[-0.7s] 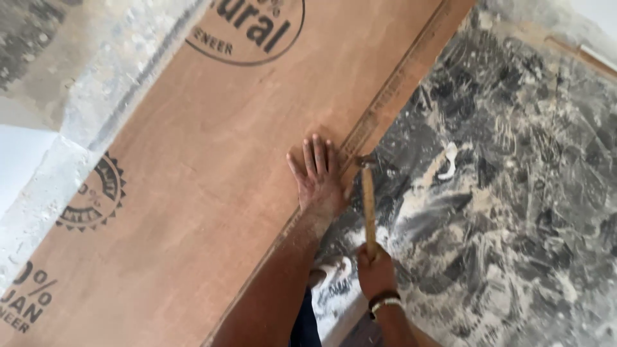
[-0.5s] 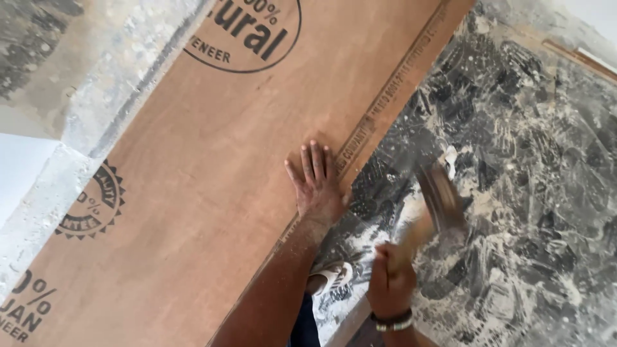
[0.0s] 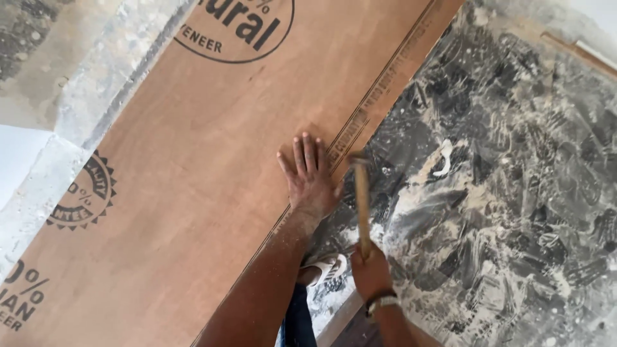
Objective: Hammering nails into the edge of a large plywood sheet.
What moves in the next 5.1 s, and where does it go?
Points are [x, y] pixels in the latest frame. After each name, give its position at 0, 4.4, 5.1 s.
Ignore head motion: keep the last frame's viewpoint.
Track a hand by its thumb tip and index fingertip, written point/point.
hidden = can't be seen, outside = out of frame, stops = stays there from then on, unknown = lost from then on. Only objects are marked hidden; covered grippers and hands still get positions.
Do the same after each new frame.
wooden-handled hammer: [362, 202] [210, 346] [221, 326]
left hand: [344, 184]/[319, 138] outside outside
right hand: [366, 249]/[366, 248] outside outside/[262, 345]

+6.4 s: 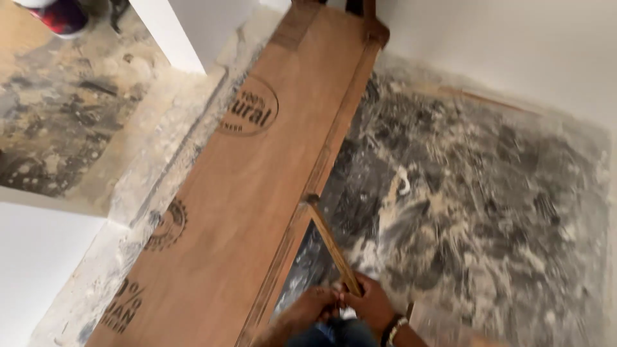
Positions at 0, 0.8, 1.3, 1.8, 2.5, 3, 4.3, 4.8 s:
wooden-handled hammer: [331, 246] [379, 169] [406, 176] [430, 223] [421, 193] [410, 155] [417, 142] [430, 187]
small steel nail: hidden hidden hidden hidden [386, 113] [385, 112] [380, 116] [379, 125]
left hand: [337, 291]/[339, 304] [329, 189]/[328, 190] [336, 166]/[334, 164] [350, 163]/[352, 158] [382, 118]/[382, 116] [382, 119]/[381, 117] [380, 125]/[378, 123] [378, 131]/[377, 128]
right hand: [342, 290]/[343, 285] [366, 179]/[362, 178] [399, 194]/[393, 192] [429, 250]/[422, 245] [428, 223]/[420, 220] [416, 182]/[412, 181] [420, 173]/[419, 170] [429, 219]/[428, 215]

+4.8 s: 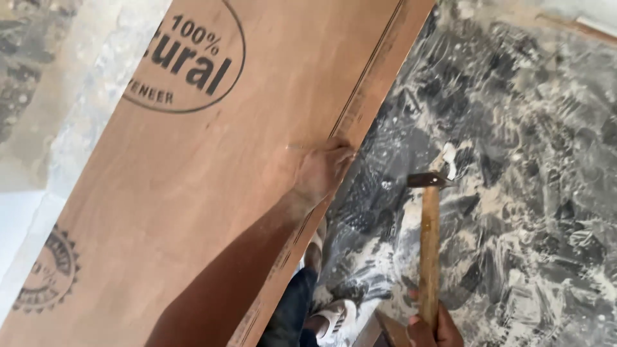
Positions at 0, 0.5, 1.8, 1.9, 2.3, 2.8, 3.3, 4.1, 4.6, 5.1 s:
wooden-handled hammer: [430, 246] [424, 241] [411, 171] [434, 156] [422, 178] [419, 166] [367, 200] [413, 160] [421, 147] [474, 158]
small steel nail: [353, 154] [371, 124] [370, 122] [370, 122] [370, 123] [364, 122] [364, 122] [364, 122] [364, 122] hidden
left hand: [354, 154]/[355, 148] [367, 128]/[367, 125] [370, 129]/[368, 124] [370, 129]/[366, 124] [368, 132]/[364, 119] [360, 147]/[347, 110] [352, 149]/[344, 123] [351, 156]/[331, 126] [352, 156]/[336, 130] [352, 156]/[337, 132]
right hand: [416, 307]/[418, 290] [414, 309]/[413, 288] [411, 240]/[414, 224] [417, 240]/[420, 219] [407, 245]/[409, 228] [399, 233]/[400, 218] [367, 225]/[358, 235] [404, 228]/[400, 225] [403, 218]/[406, 212] [406, 218]/[404, 211]

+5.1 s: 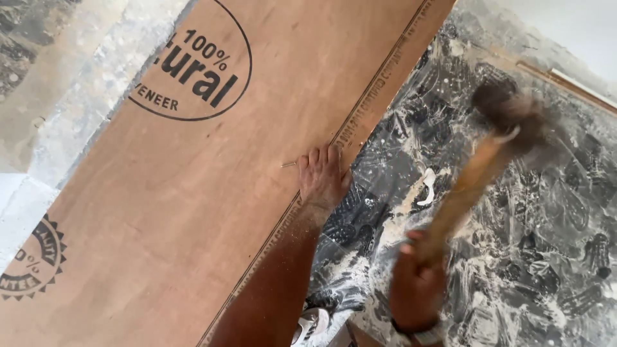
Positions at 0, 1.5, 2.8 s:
wooden-handled hammer: [468, 188] [442, 205] [444, 172]
left hand: [348, 173]/[336, 148] [344, 180]/[328, 161] [392, 202]/[394, 201]
right hand: [399, 240]/[397, 232] [387, 234]/[383, 239] [403, 203]/[405, 203]

